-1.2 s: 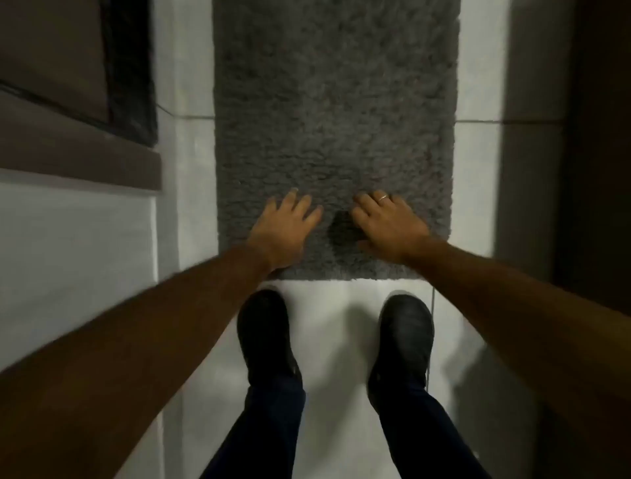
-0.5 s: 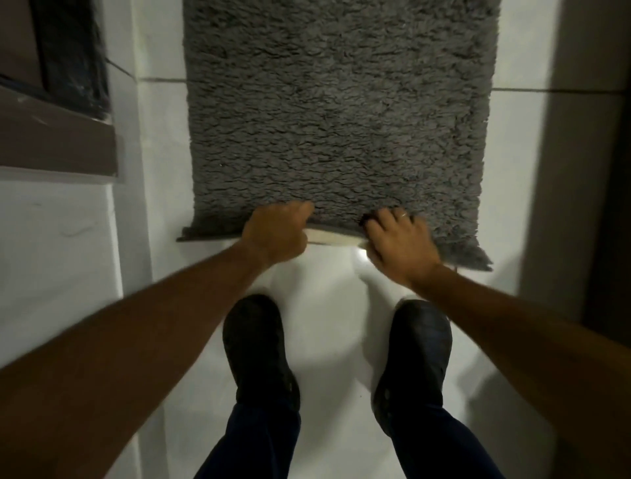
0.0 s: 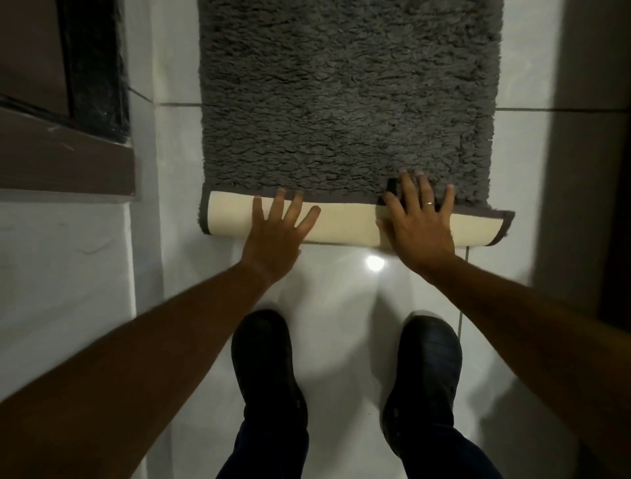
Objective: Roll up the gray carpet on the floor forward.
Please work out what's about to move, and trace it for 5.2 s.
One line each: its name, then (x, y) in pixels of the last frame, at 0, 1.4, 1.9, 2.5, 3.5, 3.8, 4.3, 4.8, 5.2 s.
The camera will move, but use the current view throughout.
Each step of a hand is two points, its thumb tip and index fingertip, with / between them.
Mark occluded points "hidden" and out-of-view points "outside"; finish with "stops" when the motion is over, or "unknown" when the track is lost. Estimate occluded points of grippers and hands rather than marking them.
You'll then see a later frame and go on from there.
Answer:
gray shaggy carpet with cream backing: (350, 119) (350, 107) (354, 99) (353, 97) (354, 146) (353, 138) (353, 132) (363, 192) (361, 179)
left hand: (294, 253)/(307, 210) (280, 239)/(284, 186) (284, 241)/(282, 213) (300, 251)/(287, 183) (289, 257)/(293, 207) (308, 256)/(289, 200) (276, 226)/(293, 170) (287, 241)/(297, 209) (314, 240)/(291, 163)
right hand: (383, 220)/(392, 197) (412, 243)/(422, 192) (413, 241)/(422, 210) (401, 224)/(419, 176) (399, 251)/(410, 212) (404, 223)/(423, 185) (418, 221)/(422, 172) (401, 273)/(421, 213) (393, 204)/(417, 152)

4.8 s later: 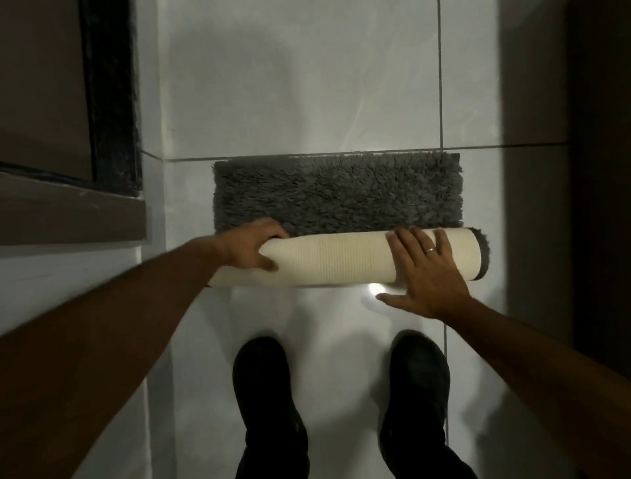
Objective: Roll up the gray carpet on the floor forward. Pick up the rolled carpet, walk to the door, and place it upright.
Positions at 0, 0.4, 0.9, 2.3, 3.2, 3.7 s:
gray shaggy carpet with cream backing: (342, 227) (340, 215) (340, 187) hidden hidden hidden
left hand: (278, 273)/(287, 244) (302, 271)/(279, 205) (303, 189)/(297, 155) unknown
right hand: (380, 297)/(395, 242) (367, 236)/(386, 190) (345, 165)/(364, 151) unknown

